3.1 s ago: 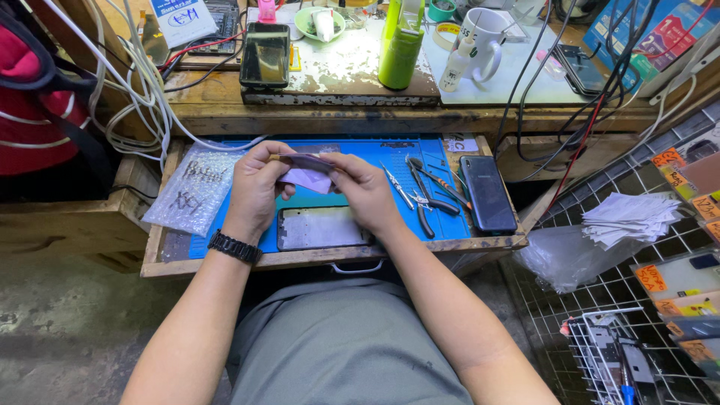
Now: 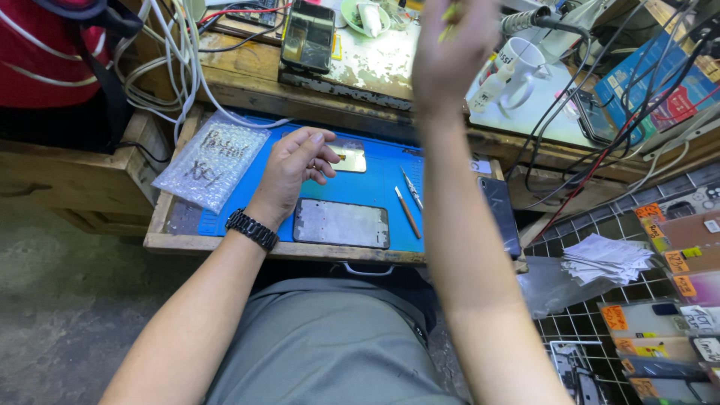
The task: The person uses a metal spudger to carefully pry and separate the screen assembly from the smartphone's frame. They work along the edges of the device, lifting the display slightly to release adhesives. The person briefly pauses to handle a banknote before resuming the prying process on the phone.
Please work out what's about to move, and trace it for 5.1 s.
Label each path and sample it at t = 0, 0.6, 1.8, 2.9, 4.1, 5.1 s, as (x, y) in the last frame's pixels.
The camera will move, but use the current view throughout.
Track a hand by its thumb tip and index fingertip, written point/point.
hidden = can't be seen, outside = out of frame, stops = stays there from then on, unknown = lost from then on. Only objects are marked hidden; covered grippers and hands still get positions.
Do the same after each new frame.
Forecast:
smartphone frame with gray inner plate: (341, 224) (341, 224) (341, 224) (357, 223) (354, 249) (361, 239)
bubble wrap pouch with handwriting: (213, 161) (213, 161) (249, 146) (258, 160) stops
left hand: (318, 136)/(333, 141) (326, 145)/(326, 144) (276, 175)/(258, 149) (349, 212)/(340, 199) (361, 266)/(366, 238) (362, 273)/(368, 244)
right hand: (416, 22)/(422, 11) (384, 129)/(383, 124) (374, 150)/(373, 143) (395, 214)/(394, 202) (393, 220)/(400, 215) (444, 204)/(448, 196)

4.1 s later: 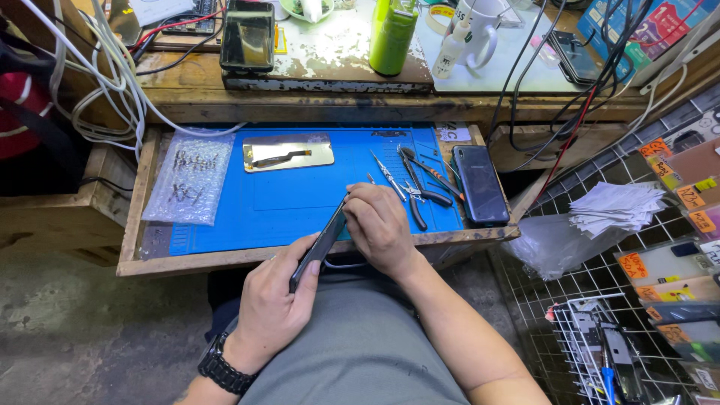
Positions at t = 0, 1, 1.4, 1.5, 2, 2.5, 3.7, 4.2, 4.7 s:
smartphone frame with gray inner plate: (319, 245) (326, 234) (331, 232) (331, 230) (324, 235) (329, 235) (321, 250) (337, 271) (339, 277)
thin copper-colored metal spudger: (371, 180) (371, 180) (371, 180) (371, 180) (382, 181) (374, 189) (371, 191) (381, 199) (370, 218)
left hand: (316, 264)/(315, 236) (319, 271)/(317, 242) (324, 274)/(322, 228) (324, 274)/(322, 229) (321, 272)/(314, 226) (323, 273)/(313, 224) (307, 265)/(305, 234) (321, 250)/(314, 224) (324, 255)/(319, 227)
right hand: (346, 211)/(349, 205) (402, 184)/(405, 176) (393, 197)/(398, 183) (384, 204)/(387, 189) (382, 196)/(376, 179) (356, 198)/(351, 177) (358, 203)/(356, 182) (364, 205)/(357, 192) (349, 227)/(342, 219)

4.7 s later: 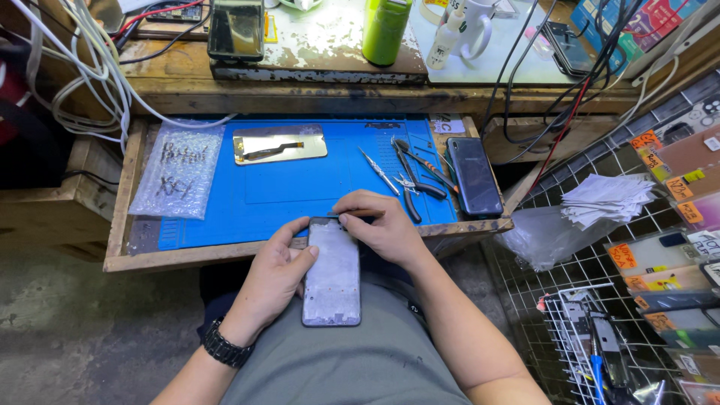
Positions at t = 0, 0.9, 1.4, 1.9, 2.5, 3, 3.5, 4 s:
thin copper-colored metal spudger: (362, 214) (364, 214) (363, 215) (342, 219) (341, 219) (339, 230) stops
right hand: (342, 221)/(334, 213) (347, 222)/(337, 217) (345, 224)/(334, 218) (329, 226)/(316, 217) (328, 224)/(321, 216) (322, 236)/(318, 226) stops

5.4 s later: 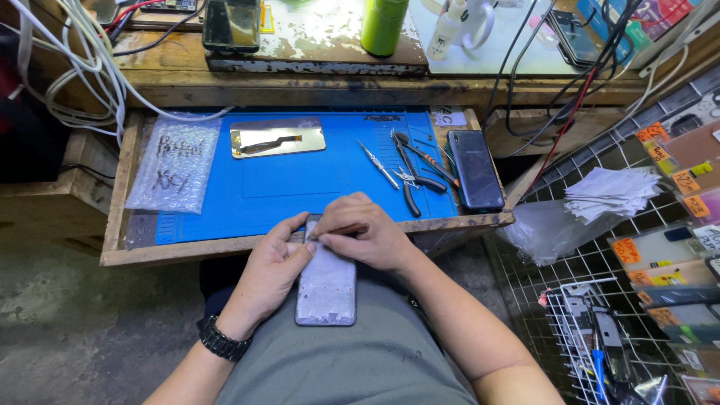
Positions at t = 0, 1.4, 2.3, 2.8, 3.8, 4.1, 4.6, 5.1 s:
smartphone frame with gray inner plate: (327, 270) (325, 269) (327, 266) (328, 266) (328, 267) (328, 267) (323, 262) (327, 239)
thin copper-colored metal spudger: (340, 232) (339, 216) (361, 216) (354, 214) (379, 218) (385, 219) (386, 212) (379, 207)
left hand: (312, 247)/(311, 216) (312, 246)/(311, 216) (314, 244)/(314, 215) (314, 245)/(314, 215) (313, 245)/(311, 213) (314, 245)/(312, 215) (307, 244)/(295, 199) (314, 244)/(285, 200)
right hand: (324, 237)/(319, 230) (327, 222)/(322, 213) (348, 222)/(342, 214) (340, 218)/(334, 212) (363, 223)/(355, 214) (368, 223)/(362, 216) (371, 214)/(362, 203) (358, 203)/(350, 182)

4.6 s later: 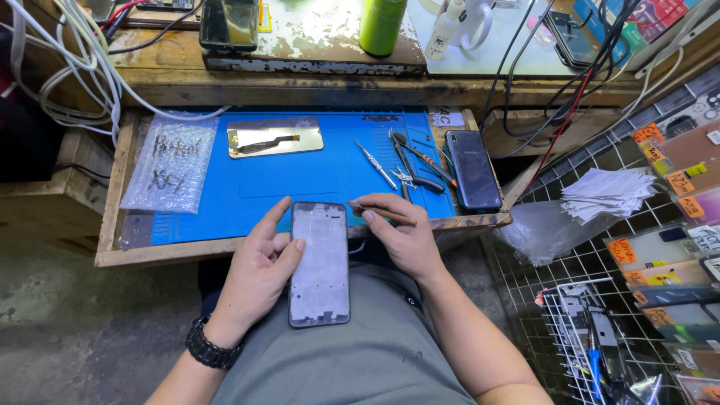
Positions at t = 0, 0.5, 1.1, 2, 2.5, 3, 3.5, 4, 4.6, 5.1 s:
smartphone frame with gray inner plate: (319, 263) (323, 239) (323, 231) (324, 234) stops
thin copper-colored metal spudger: (382, 213) (375, 208) (350, 188) (356, 211) (351, 212) (354, 211) (351, 209) stops
left hand: (303, 245)/(291, 200) (310, 245)/(280, 201) (314, 234)/(297, 191) stops
right hand: (367, 214)/(358, 203) (354, 204)/(346, 182) (332, 186)/(326, 167) (337, 204)/(337, 191) (332, 205)/(331, 192) (335, 205)/(334, 193) (333, 206)/(331, 192) (330, 208)/(327, 195) (332, 204)/(331, 190) (329, 209)/(325, 196)

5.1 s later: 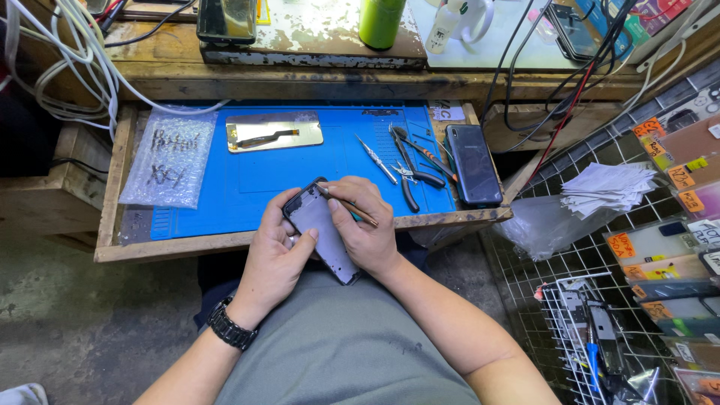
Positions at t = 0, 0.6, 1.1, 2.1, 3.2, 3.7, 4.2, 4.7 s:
thin copper-colored metal spudger: (349, 206) (353, 203) (348, 208) (348, 205) (352, 204) (352, 204) (358, 201) (366, 195)
right hand: (331, 203)/(327, 190) (333, 200)/(330, 188) (329, 205)/(324, 192) (328, 203)/(322, 190) (331, 200)/(328, 186) (331, 200)/(329, 186) (340, 195)/(336, 183) (348, 191)/(343, 181)

